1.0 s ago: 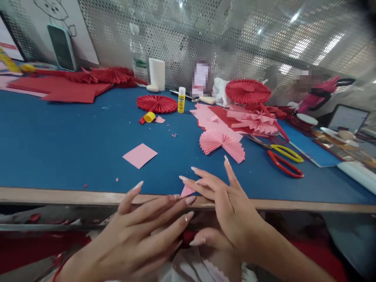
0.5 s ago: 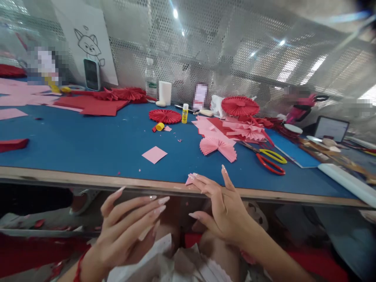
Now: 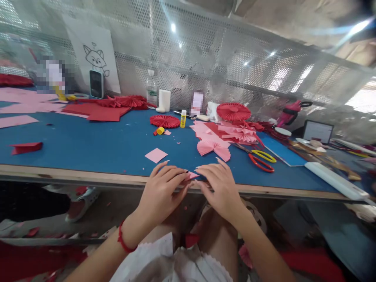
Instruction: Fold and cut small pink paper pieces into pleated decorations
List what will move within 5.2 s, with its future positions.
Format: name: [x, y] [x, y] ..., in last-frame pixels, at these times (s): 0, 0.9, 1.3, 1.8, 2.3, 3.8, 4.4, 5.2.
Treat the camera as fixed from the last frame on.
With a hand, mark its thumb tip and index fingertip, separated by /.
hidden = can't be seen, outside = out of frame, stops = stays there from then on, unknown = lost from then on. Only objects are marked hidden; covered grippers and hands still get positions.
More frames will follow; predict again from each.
small folded pink paper: [191, 176] [193, 176] [195, 172] [191, 169] [186, 204] hidden [176, 226] [181, 183]
left hand: [186, 181]/[191, 177] [187, 178]/[189, 176] [188, 172]/[189, 173] [185, 171]/[188, 169] [184, 201]/[190, 191] [172, 196]/[171, 194] [172, 217]/[166, 228] [174, 181]/[171, 187]
right hand: [200, 180]/[197, 174] [200, 181]/[196, 181] [196, 175]/[194, 170] [196, 174]/[193, 168] [195, 181]/[192, 176] [170, 203]/[171, 197] [180, 232]/[176, 223] [182, 188]/[178, 174]

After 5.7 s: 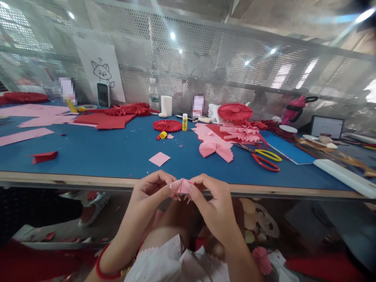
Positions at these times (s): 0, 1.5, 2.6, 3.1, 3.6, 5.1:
small folded pink paper: [183, 186] [189, 204] [180, 166] [178, 156] [179, 153] [187, 161]
scissors with red and yellow handles: [258, 155] hidden [262, 157] [286, 173] [256, 201] [201, 207]
left hand: [180, 183]/[174, 191] [187, 200]/[181, 217] [177, 164]/[166, 165] [174, 155]/[173, 153] [176, 158]/[167, 152] [178, 168]/[170, 164]
right hand: [189, 185]/[184, 192] [188, 192]/[193, 210] [259, 156]/[261, 156] [288, 183]/[294, 172] [248, 219]/[249, 197] [188, 226]/[195, 206]

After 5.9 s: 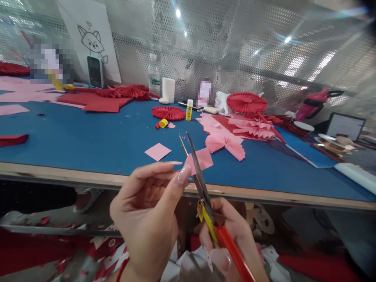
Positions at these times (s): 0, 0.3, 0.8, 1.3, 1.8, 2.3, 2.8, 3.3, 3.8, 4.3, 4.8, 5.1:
left hand: [186, 169]/[174, 166] [187, 170]/[175, 168] [188, 170]/[175, 170] [184, 171]/[174, 173] [184, 172]/[175, 175] [185, 174]/[175, 177] [192, 171]/[175, 177] [194, 173]/[175, 178] [192, 169]/[174, 176] [192, 169]/[174, 173] stops
right hand: [198, 266]/[202, 219] [193, 260]/[204, 219] [206, 249]/[205, 220] [217, 255]/[200, 222] [212, 257]/[200, 222] [221, 257]/[203, 230] [219, 260]/[204, 233] [217, 254]/[206, 235] [218, 258]/[206, 240] [213, 249]/[201, 232] [220, 249]/[203, 240] [214, 252]/[204, 240]

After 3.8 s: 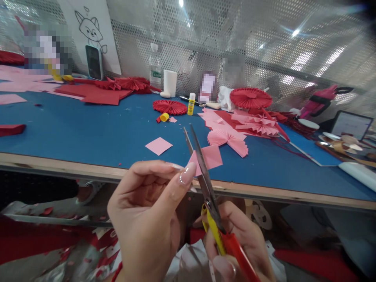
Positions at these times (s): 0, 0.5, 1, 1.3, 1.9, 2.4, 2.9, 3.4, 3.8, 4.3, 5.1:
small folded pink paper: [206, 159] [206, 158] [208, 158] [207, 157] [206, 158] [207, 158] [205, 156] [203, 147] [190, 148] [180, 176] [219, 219]
scissors with red and yellow handles: [216, 223] [216, 219] [217, 219] [217, 219] [216, 220] [216, 219] [215, 214] [213, 194] [220, 193] [294, 150] [312, 159]
left hand: [195, 165]/[175, 171] [194, 164]/[175, 168] [196, 162]/[179, 168] [196, 163]/[177, 167] [197, 165]/[175, 171] [195, 161]/[175, 166] [194, 162]/[174, 166] [194, 152]/[182, 154] [189, 149]/[178, 151] [184, 190]/[170, 170] [218, 225]/[202, 200]
right hand: [221, 259]/[207, 238] [215, 249]/[202, 229] [224, 250]/[204, 237] [217, 253]/[205, 238] [207, 265]/[207, 237] [219, 247]/[206, 239] [214, 241]/[207, 236] [207, 205]/[200, 205] [212, 199]/[209, 204] [285, 146]/[286, 146] [230, 201]/[229, 224]

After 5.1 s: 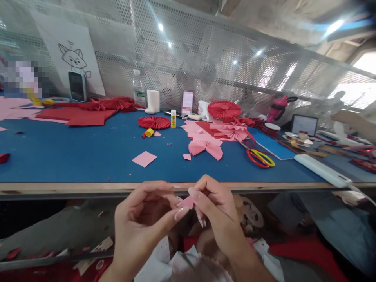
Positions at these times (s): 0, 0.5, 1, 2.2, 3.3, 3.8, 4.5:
small folded pink paper: [187, 203] [187, 202] [187, 202] [187, 206] [189, 207] [187, 222] [189, 247]
left hand: [188, 208]/[175, 191] [189, 204]/[186, 202] [188, 203]/[180, 199] [186, 211]/[179, 206] [190, 209]/[184, 209] [191, 219]/[182, 227] [191, 233]/[185, 235]
right hand: [192, 189]/[195, 206] [193, 188]/[194, 206] [191, 204]/[186, 205] [192, 204]/[191, 210] [190, 211]/[186, 224] [198, 229]/[191, 225] [205, 248]/[192, 251]

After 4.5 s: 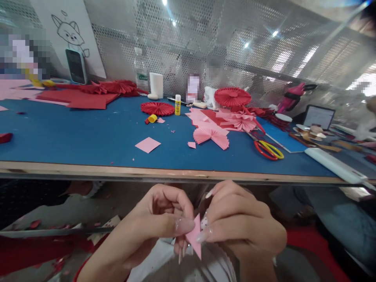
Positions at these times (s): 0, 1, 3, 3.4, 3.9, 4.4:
small folded pink paper: [195, 236] [198, 220] [181, 212] [186, 218] [180, 224] [177, 250]
left hand: [196, 221]/[190, 222] [192, 225]/[198, 234] [193, 194]/[181, 210] [200, 200]/[190, 216] [192, 200]/[180, 224] [178, 237]/[171, 245]
right hand: [213, 238]/[199, 240] [198, 228]/[206, 224] unknown

